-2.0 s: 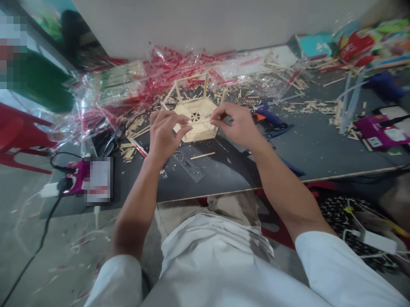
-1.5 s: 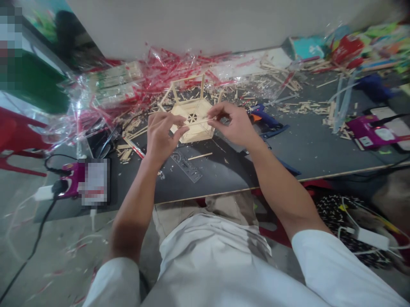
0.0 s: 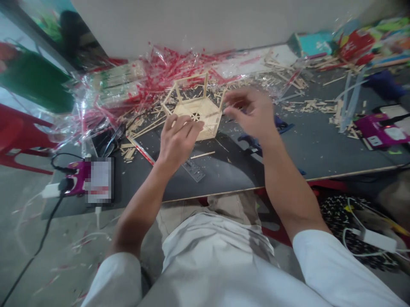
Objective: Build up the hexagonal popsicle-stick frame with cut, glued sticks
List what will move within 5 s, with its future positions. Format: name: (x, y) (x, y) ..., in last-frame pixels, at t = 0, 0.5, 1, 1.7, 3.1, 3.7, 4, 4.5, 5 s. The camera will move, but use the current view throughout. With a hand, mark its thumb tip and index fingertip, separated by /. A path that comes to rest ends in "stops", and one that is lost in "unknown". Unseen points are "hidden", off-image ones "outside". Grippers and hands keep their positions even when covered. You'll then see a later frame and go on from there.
blue hot glue gun: (277, 121) (277, 121) (277, 121) (264, 109) (262, 92) (249, 102) (243, 107) (238, 112) (234, 114)
short cut wooden stick: hidden (206, 148) (205, 142) (203, 137) (203, 146) (200, 142) (199, 141) (202, 140) (203, 141)
left hand: (200, 130)/(205, 128) (202, 149)/(201, 149) (199, 148)/(203, 144) (196, 142)/(195, 141) (202, 150)/(201, 149) stops
right hand: (222, 110)/(225, 100) (261, 105)/(260, 105) (266, 107)/(258, 104) (254, 119)/(264, 112) (250, 107)/(257, 103) unknown

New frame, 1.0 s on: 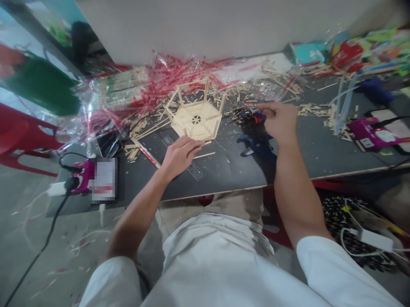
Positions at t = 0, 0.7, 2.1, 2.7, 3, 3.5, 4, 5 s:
blue hot glue gun: (258, 116) (259, 114) (264, 96) (250, 105) (244, 109) (239, 113) (237, 114) (235, 118)
short cut wooden stick: (206, 143) (204, 138) (204, 147) (201, 143) (200, 143) (203, 141) (204, 142) (191, 141)
left hand: (200, 148)/(204, 145) (197, 143)/(197, 142) (203, 151)/(202, 150) (202, 147)/(198, 148) (202, 146)/(198, 147) (203, 148)/(200, 149) (203, 149)/(201, 149) (186, 134)/(182, 137)
right hand: (264, 111)/(256, 108) (253, 122)/(262, 116) (248, 110)/(254, 107) unknown

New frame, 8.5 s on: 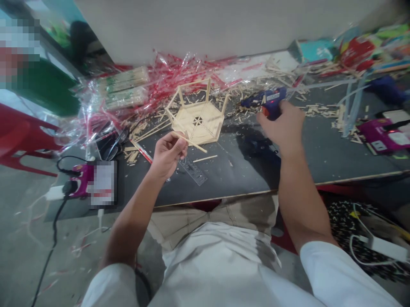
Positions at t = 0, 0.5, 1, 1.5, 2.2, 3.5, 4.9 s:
blue hot glue gun: (270, 101) (269, 112) (273, 116) stops
short cut wooden stick: (194, 145) (197, 151) (197, 151) (194, 135) (191, 129) (197, 130) hidden
left hand: (186, 141)/(184, 145) (191, 144)/(186, 149) (195, 147)/(189, 152) (190, 140)/(184, 143) (178, 132)/(180, 136) (171, 126)/(173, 145) (207, 129)/(213, 120)
right hand: (258, 115)/(266, 113) (260, 123)/(268, 120) (234, 128)/(232, 128) (199, 137)/(200, 131) (206, 126)/(201, 127) (202, 131)/(199, 132) (204, 129)/(204, 111)

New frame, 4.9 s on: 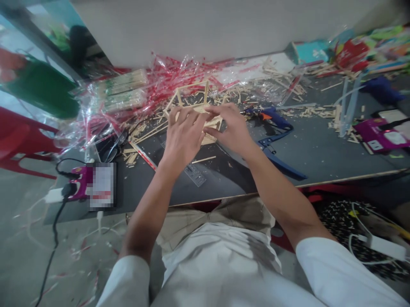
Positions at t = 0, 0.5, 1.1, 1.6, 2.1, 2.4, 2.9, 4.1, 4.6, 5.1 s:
short cut wooden stick: hidden hidden hidden (211, 124) (208, 124) (201, 127) stops
left hand: (205, 129)/(211, 121) (205, 128)/(212, 122) (203, 126)/(211, 125) (203, 127)/(210, 125) (204, 134)/(203, 119) (188, 135)/(186, 125) (183, 133)/(185, 122) (182, 134)/(185, 116) (161, 112)/(153, 112) (165, 115)/(161, 113)
right hand: (203, 129)/(202, 111) (207, 126)/(205, 116) (206, 127)/(203, 119) (205, 127)/(204, 118) (208, 132)/(210, 114) (207, 134)/(209, 119) (206, 135)/(208, 120) (210, 123)/(208, 118) (214, 120)/(211, 115) (223, 111)/(214, 114)

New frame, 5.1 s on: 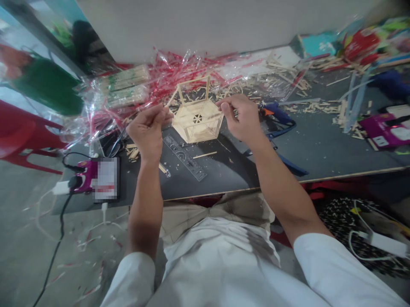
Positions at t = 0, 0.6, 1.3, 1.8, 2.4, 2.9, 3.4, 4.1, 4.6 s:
left hand: (166, 110)/(162, 109) (167, 111)/(165, 111) (174, 120)/(182, 117) (167, 118)/(176, 110) (192, 123)/(192, 122) (193, 125)/(193, 123) (194, 125)/(195, 124) (196, 129)/(193, 120) (194, 130)/(179, 109)
right hand: (223, 106)/(215, 109) (227, 102)/(217, 104) (224, 105)/(226, 105) (234, 97)/(226, 97) (215, 123)/(217, 122) (226, 105)/(220, 111) (222, 107)/(224, 107) (219, 107)/(227, 108) (230, 94)/(227, 98)

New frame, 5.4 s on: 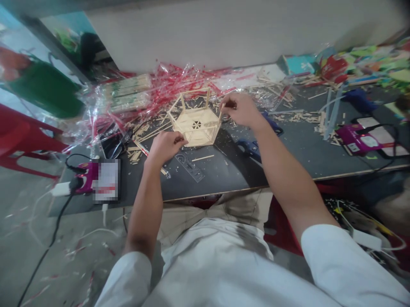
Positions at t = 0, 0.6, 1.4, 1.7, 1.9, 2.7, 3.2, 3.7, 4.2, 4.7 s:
chopsticks in red and clear wrapper: (144, 151) (144, 151) (157, 162) (167, 156) (161, 150) (179, 163) (171, 166) stops
clear plastic stencil ruler: (188, 167) (188, 167) (188, 167) (188, 167) (188, 167) (188, 167) (187, 161) (193, 146) (196, 149) (215, 132)
left hand: (185, 143)/(184, 144) (172, 125)/(175, 128) (152, 167)/(162, 164) (163, 163)/(172, 160) (157, 160)/(162, 152) (175, 164)/(174, 167) (175, 154)/(168, 138) (171, 136)/(168, 137) (181, 127)/(174, 133) (197, 145)/(198, 145)
right hand: (219, 112)/(221, 110) (211, 130)/(216, 128) (228, 118)/(219, 116) (230, 115)/(222, 115) (232, 114)/(222, 113) (230, 114)/(223, 113) (223, 120)/(217, 121) (228, 114)/(223, 114) (209, 154)/(205, 145) (210, 141)/(216, 140)

